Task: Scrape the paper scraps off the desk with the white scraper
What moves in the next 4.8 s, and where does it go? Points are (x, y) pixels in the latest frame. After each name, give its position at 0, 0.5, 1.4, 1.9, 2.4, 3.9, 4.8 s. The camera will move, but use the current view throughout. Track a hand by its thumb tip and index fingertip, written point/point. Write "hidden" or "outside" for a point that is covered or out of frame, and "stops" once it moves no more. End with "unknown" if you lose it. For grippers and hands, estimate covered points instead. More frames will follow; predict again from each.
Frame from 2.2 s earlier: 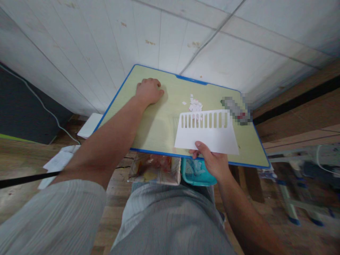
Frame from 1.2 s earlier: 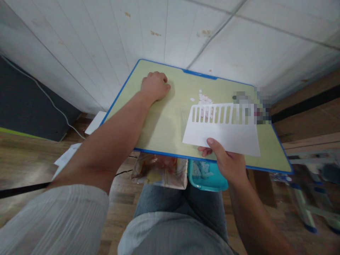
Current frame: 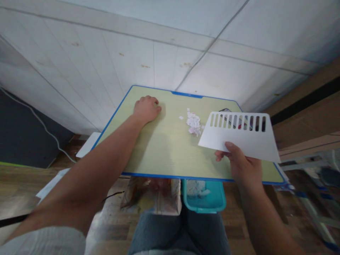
white slotted plastic scraper: (239, 135) (230, 113) (241, 143) (234, 147) (244, 137) (246, 148) (241, 157)
right hand: (223, 139)/(221, 150) (217, 121)/(219, 131) (230, 150)/(230, 165) (229, 155)/(231, 170) (235, 142)/(234, 150) (234, 152)/(233, 170) (232, 164)/(234, 179)

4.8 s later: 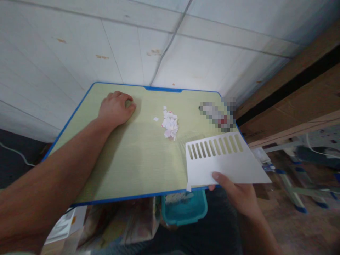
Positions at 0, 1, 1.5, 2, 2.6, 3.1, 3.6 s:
white slotted plastic scraper: (222, 161) (220, 164) (224, 145) (196, 100) (188, 98) (199, 123) (203, 141)
pile of white paper scraps: (170, 124) (170, 124) (170, 124) (170, 124) (163, 125) (160, 126) (158, 127)
right hand: (212, 171)/(215, 187) (213, 173)/(215, 178) (215, 149)/(215, 162) (192, 107)/(194, 112) (180, 112)/(182, 122) (185, 136)/(188, 144) (189, 151)/(186, 167)

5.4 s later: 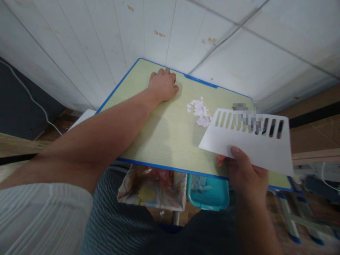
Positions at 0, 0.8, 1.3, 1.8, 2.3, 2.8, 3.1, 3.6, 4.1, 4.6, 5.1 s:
white slotted plastic scraper: (249, 140) (234, 141) (224, 143) (241, 90) (218, 88) (216, 82) (217, 100) (224, 103) (219, 113) (231, 115) (252, 140)
left hand: (177, 86)/(175, 82) (178, 87)/(177, 83) (176, 86)/(175, 82) (171, 85)/(170, 83) (170, 85)/(170, 82) (171, 86)/(170, 83) (171, 85)/(170, 83) (171, 84)/(170, 82) (170, 84)/(169, 81) (171, 84)/(168, 80) (169, 86)/(166, 84)
right hand: (229, 146)/(224, 156) (216, 151)/(215, 168) (210, 155)/(209, 172) (225, 102)/(226, 115) (205, 99)/(209, 116) (202, 93)/(203, 106) (205, 111)/(212, 129) (208, 118)/(212, 133) (215, 131)/(217, 135) (221, 137)/(226, 144) (235, 146)/(231, 156)

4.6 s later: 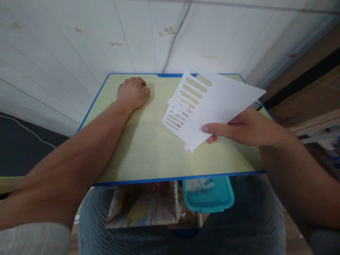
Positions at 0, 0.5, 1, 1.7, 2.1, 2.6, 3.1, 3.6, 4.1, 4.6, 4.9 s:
white slotted plastic scraper: (205, 106) (238, 126) (232, 128) (247, 128) (252, 135) (232, 133) (230, 135) (242, 113) (214, 84) (226, 84) (226, 85)
left hand: (147, 89)/(144, 86) (145, 92)/(143, 91) (135, 117)/(130, 111) (136, 117)/(131, 112) (136, 117)/(132, 113) (136, 117)/(132, 113) (136, 117)/(130, 112) (114, 108)/(114, 106) (135, 85)/(133, 82) (139, 87)/(136, 82) (139, 87)/(137, 83)
right hand: (200, 134)/(209, 140) (220, 139)/(222, 150) (224, 141)/(226, 148) (237, 139)/(238, 138) (243, 145)/(244, 142) (220, 144)/(224, 148) (222, 147)/(222, 150) (225, 124)/(226, 125) (203, 93)/(208, 101) (211, 97)/(219, 109) (210, 98)/(218, 108)

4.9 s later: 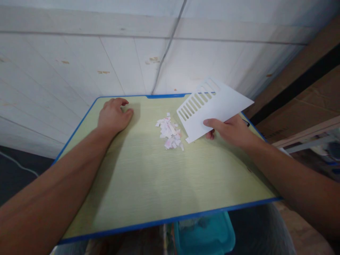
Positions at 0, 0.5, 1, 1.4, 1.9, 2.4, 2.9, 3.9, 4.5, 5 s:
white slotted plastic scraper: (212, 108) (213, 110) (208, 118) (192, 154) (188, 162) (224, 97) (207, 110) (201, 123) (191, 146) (190, 166)
pile of white paper scraps: (170, 133) (170, 133) (170, 133) (170, 133) (170, 133) (170, 133) (170, 133) (163, 135) stops
right hand: (199, 121)/(208, 130) (201, 122)/(209, 130) (201, 136)/(210, 140) (196, 184)/(199, 175) (195, 188)/(198, 186) (200, 118)/(207, 127) (192, 128)/(200, 140) (186, 141)/(202, 152) (179, 176)/(191, 195) (178, 203)/(181, 214)

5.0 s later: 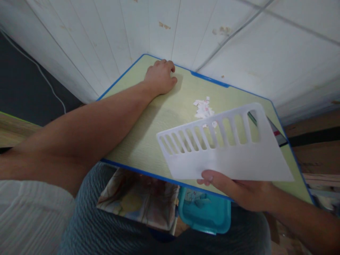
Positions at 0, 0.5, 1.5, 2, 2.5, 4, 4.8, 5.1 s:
white slotted plastic scraper: (226, 147) (303, 99) (255, 104) (259, 102) (243, 110) (280, 98) (251, 106) (249, 109)
left hand: (173, 78)/(173, 73) (173, 79)/(173, 73) (171, 78)/(172, 73) (172, 79)/(174, 72) (176, 82)/(174, 71) (178, 78)/(174, 71) (184, 81)/(178, 70) (178, 79)/(175, 71)
right hand: (202, 172)/(201, 182) (266, 112)/(258, 122) (234, 119)/(241, 135) (233, 118)/(241, 135) (222, 127)/(228, 143) (246, 118)/(247, 131) (224, 125)/(231, 139) (224, 127)/(232, 143)

